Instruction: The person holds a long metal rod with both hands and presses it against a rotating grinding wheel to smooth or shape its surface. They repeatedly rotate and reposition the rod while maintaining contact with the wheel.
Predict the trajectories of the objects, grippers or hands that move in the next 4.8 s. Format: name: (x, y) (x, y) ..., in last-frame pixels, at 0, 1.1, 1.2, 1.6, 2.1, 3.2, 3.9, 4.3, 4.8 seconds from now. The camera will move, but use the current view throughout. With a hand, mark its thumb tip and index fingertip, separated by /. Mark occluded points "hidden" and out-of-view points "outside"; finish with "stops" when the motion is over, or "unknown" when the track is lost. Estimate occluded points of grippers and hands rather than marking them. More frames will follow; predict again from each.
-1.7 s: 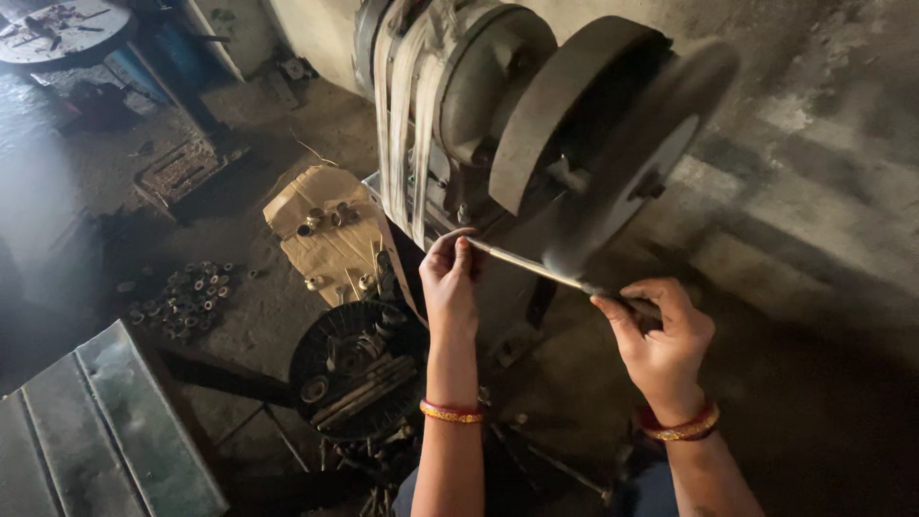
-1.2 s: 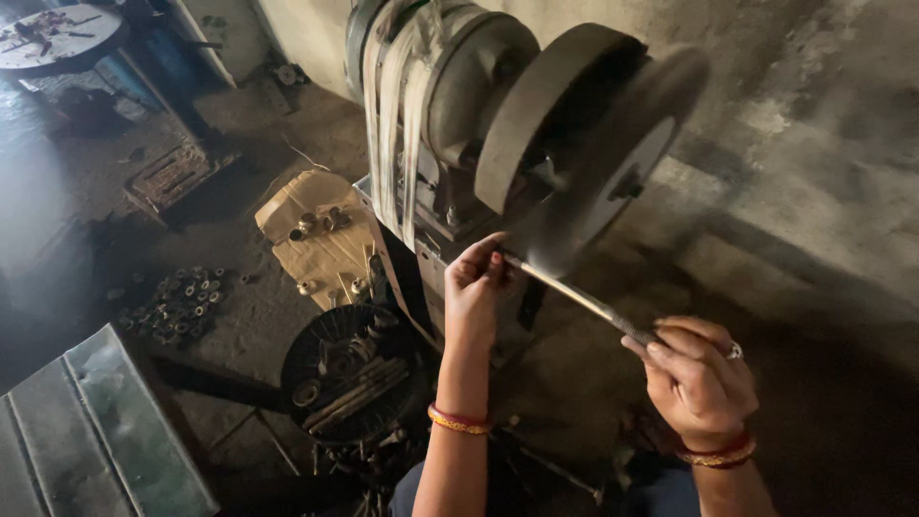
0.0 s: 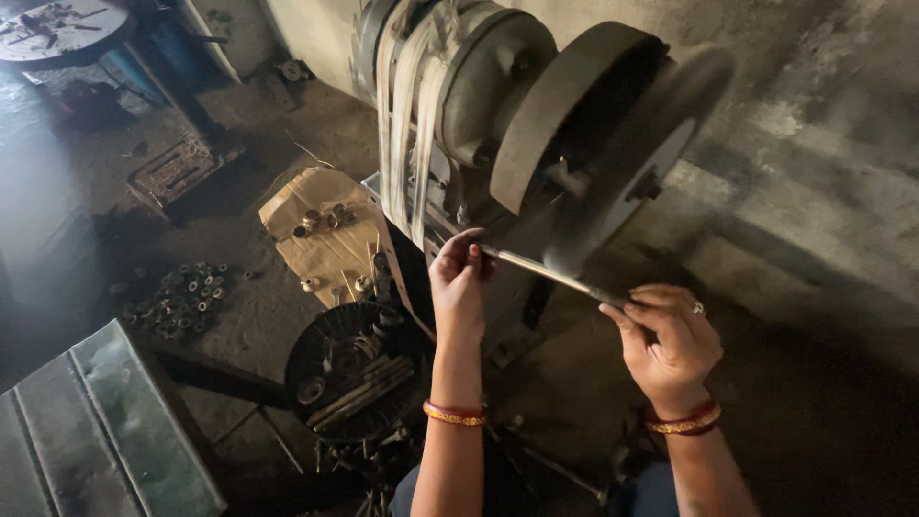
long brass-colored metal rod: (563, 279) (556, 275) (555, 272) (546, 270) (602, 297) (543, 266) (610, 294) (589, 340) (619, 325)
left hand: (477, 244)/(481, 231) (473, 240)/(476, 226) (475, 239)/(477, 226) (470, 243)/(471, 227) (510, 257)/(524, 243) (466, 239)/(469, 235) (515, 254)/(520, 261) (490, 279)/(498, 264) (614, 321)/(640, 307)
right hand: (603, 304)/(634, 309) (603, 300)/(630, 304) (602, 300)/(632, 303) (594, 298)/(621, 296) (655, 330)/(690, 342) (594, 293)/(618, 289) (676, 328)/(711, 332) (634, 377)/(638, 352) (677, 380)/(682, 350)

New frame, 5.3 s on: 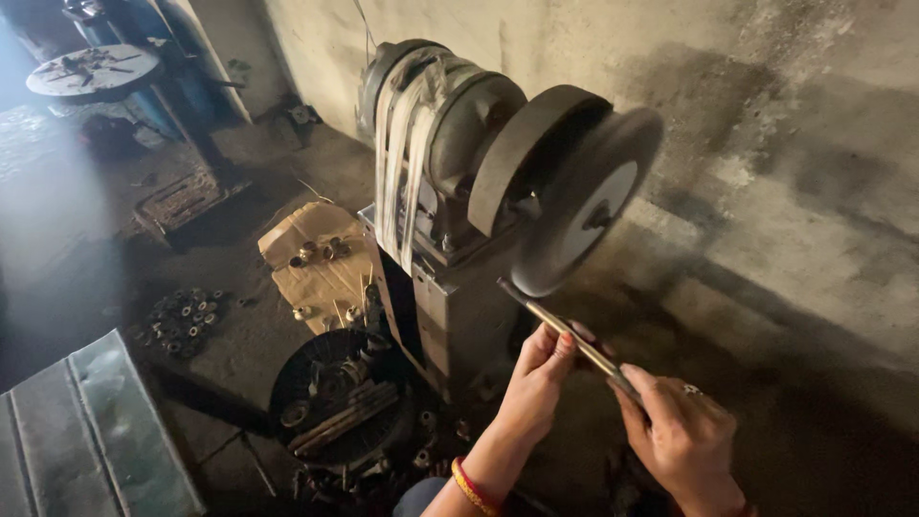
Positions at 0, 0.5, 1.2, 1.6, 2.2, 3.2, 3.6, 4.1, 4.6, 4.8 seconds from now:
left hand: (569, 331)/(587, 336) (576, 341)/(593, 348) (564, 326)/(583, 335) (576, 336)/(595, 344) (582, 337)/(597, 350) (585, 344)/(595, 346) (572, 332)/(583, 335) (582, 340)/(590, 340) (588, 345)/(594, 349) (579, 335)/(587, 337)
right hand: (616, 379)/(628, 364) (623, 385)/(634, 372) (613, 376)/(622, 362) (620, 389)/(634, 370) (630, 386)/(638, 375) (617, 391)/(638, 379) (606, 382)/(627, 369) (617, 384)/(632, 378) (620, 387)/(642, 383) (612, 381)/(631, 373)

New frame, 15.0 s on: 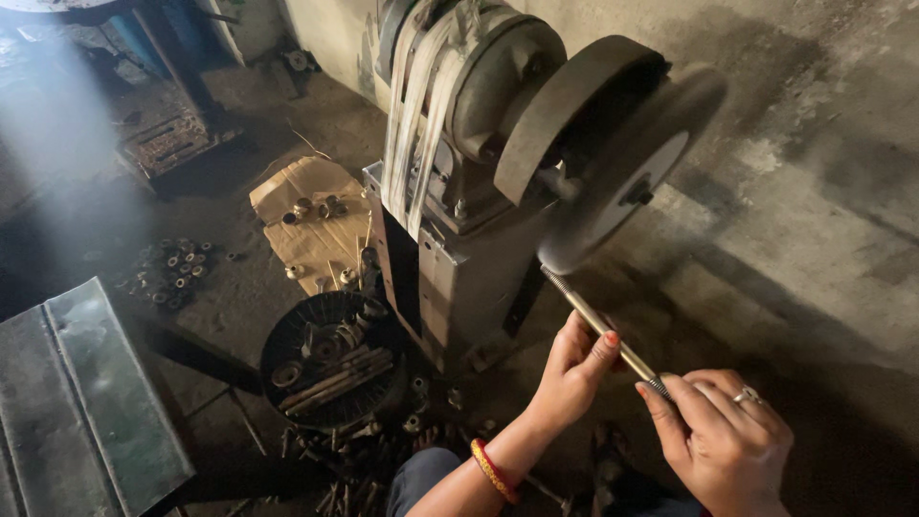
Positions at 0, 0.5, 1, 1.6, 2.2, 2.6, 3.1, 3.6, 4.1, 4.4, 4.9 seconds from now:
long brass-colored metal rod: (605, 332) (603, 331) (603, 333) (602, 333) (599, 335) (598, 337) (593, 338) stops
left hand: (614, 333)/(613, 331) (612, 330)/(610, 321) (615, 336)/(609, 328) (615, 336)/(610, 317) (613, 338)/(607, 323) (612, 338)/(603, 327) (607, 341)/(598, 332) (604, 339)/(594, 331) (607, 345)/(598, 339) stops
right hand: (645, 378)/(666, 376) (642, 375)/(659, 373) (642, 385)/(661, 376) (640, 388)/(659, 378) (641, 391)/(652, 379) (637, 393)/(647, 384) (631, 394)/(634, 393) (625, 389)/(628, 393) (622, 396)/(641, 382) (623, 393)/(642, 384) (615, 392)/(635, 386)

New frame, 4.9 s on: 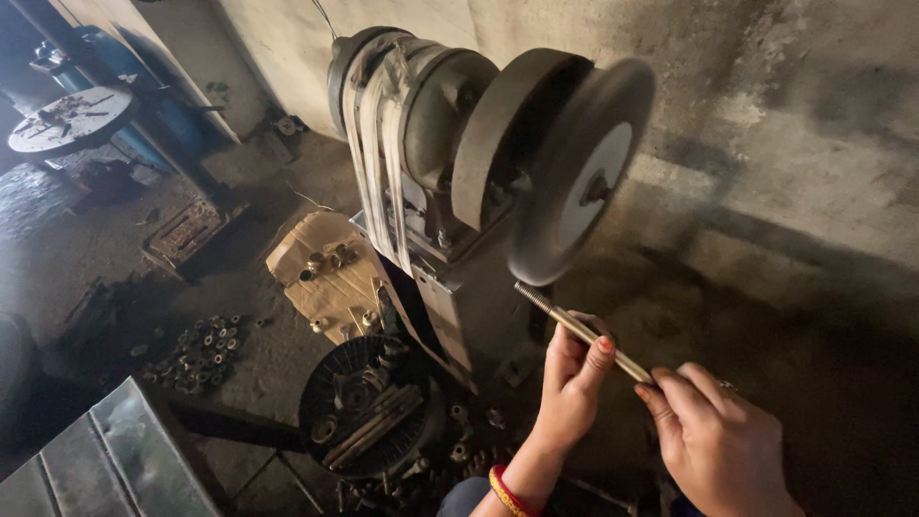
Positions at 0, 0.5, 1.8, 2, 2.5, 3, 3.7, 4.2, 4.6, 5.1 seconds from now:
left hand: (610, 339)/(603, 338) (606, 331)/(602, 333) (603, 328)/(609, 326) (602, 326)/(608, 324) (596, 332)/(598, 329) (597, 332)/(600, 328) (599, 328)/(603, 326) (601, 329)/(608, 328) (599, 323)/(607, 324) (588, 308)/(600, 313)
right hand: (635, 387)/(656, 375) (643, 379)/(652, 375) (647, 367)/(657, 354) (646, 369)/(657, 355) (637, 377)/(655, 358) (639, 378)/(655, 359) (641, 372)/(656, 354) (652, 368)/(660, 358) (645, 366)/(657, 352) (631, 354)/(643, 342)

